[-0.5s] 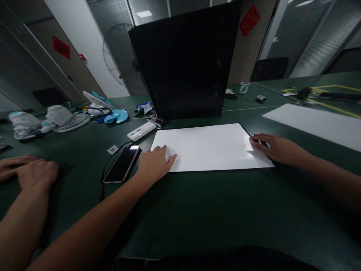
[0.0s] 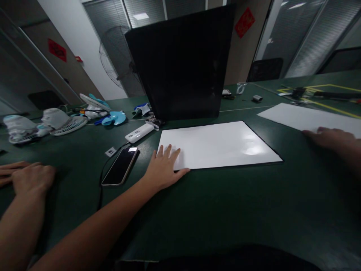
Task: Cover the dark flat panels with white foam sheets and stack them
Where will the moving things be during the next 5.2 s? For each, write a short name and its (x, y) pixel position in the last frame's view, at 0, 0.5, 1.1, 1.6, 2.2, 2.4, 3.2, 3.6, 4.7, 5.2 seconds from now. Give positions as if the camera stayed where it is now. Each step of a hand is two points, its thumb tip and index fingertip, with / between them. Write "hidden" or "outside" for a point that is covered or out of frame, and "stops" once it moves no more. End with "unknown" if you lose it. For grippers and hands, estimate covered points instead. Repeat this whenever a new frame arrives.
white sheet: (313, 120) (310, 98) (239, 138) (226, 143) (212, 142) stops
white sheet: hidden (317, 125) (317, 125) (317, 125) (317, 125) (317, 125) (316, 120) (297, 124) (235, 140) (222, 141)
left hand: (189, 170)/(179, 150) (189, 170)/(185, 152) (189, 167)/(176, 138) (191, 171)/(188, 162) (188, 166)/(182, 153) (187, 165)/(182, 156) (183, 163)/(179, 155) (183, 163)/(180, 155) (189, 170)/(186, 156) (192, 176)/(201, 172)
right hand: (302, 128)/(321, 130) (317, 120)/(324, 122) (250, 157)/(240, 152) (248, 162)/(235, 149) (269, 132)/(268, 128) (268, 132)/(268, 128) (292, 130)/(305, 131) unknown

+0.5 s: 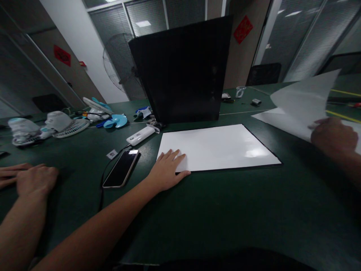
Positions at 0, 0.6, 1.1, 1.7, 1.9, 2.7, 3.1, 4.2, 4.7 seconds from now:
white sheet: (307, 102) (238, 141) (225, 145) (211, 144) stops
white sheet: (276, 120) (276, 120) (276, 120) (276, 120) (276, 120) (315, 123) (295, 127) (236, 142) (224, 143)
left hand: (190, 171)/(186, 154) (189, 169)/(177, 140) (191, 173)/(188, 164) (189, 168)/(182, 155) (187, 166)/(182, 158) (184, 165)/(180, 157) (184, 164)/(180, 157) (189, 172)/(187, 158) (192, 177)/(201, 173)
right hand: (316, 123)/(323, 125) (249, 159)/(240, 154) (247, 164)/(235, 152) (268, 134)/(268, 130) (267, 135)/(268, 131) (291, 133)/(304, 134) unknown

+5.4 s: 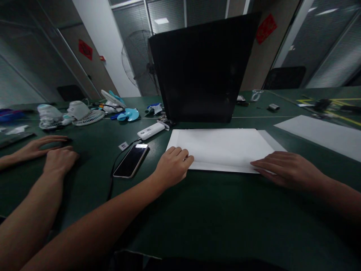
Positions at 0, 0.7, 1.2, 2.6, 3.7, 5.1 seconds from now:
white sheet: (327, 134) (327, 134) (327, 134) hidden (266, 153) (220, 148)
left hand: (186, 162)/(191, 158) (181, 159)/(182, 157) (185, 163)/(185, 158) (195, 168)/(193, 156) (193, 162)/(207, 155) (187, 165)/(188, 162)

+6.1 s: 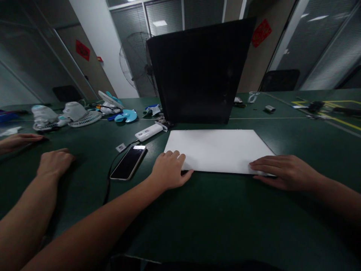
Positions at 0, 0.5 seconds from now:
left hand: (191, 169)/(183, 162) (186, 159)/(177, 149)
right hand: (262, 176)/(251, 169) (266, 148)/(271, 146)

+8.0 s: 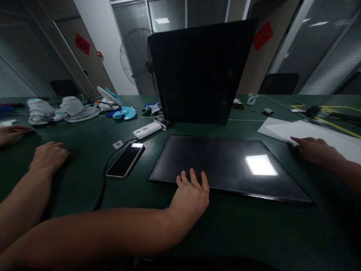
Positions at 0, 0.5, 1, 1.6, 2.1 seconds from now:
dark flat panel: (223, 163) (221, 154) (220, 150) (174, 145) (174, 145)
white sheet: (322, 139) (320, 136) (292, 144) (248, 155) (222, 150)
left hand: (196, 189)/(203, 175) (198, 181)/(205, 168) (200, 174)/(201, 158) (200, 174)/(211, 168) (184, 173)/(185, 172)

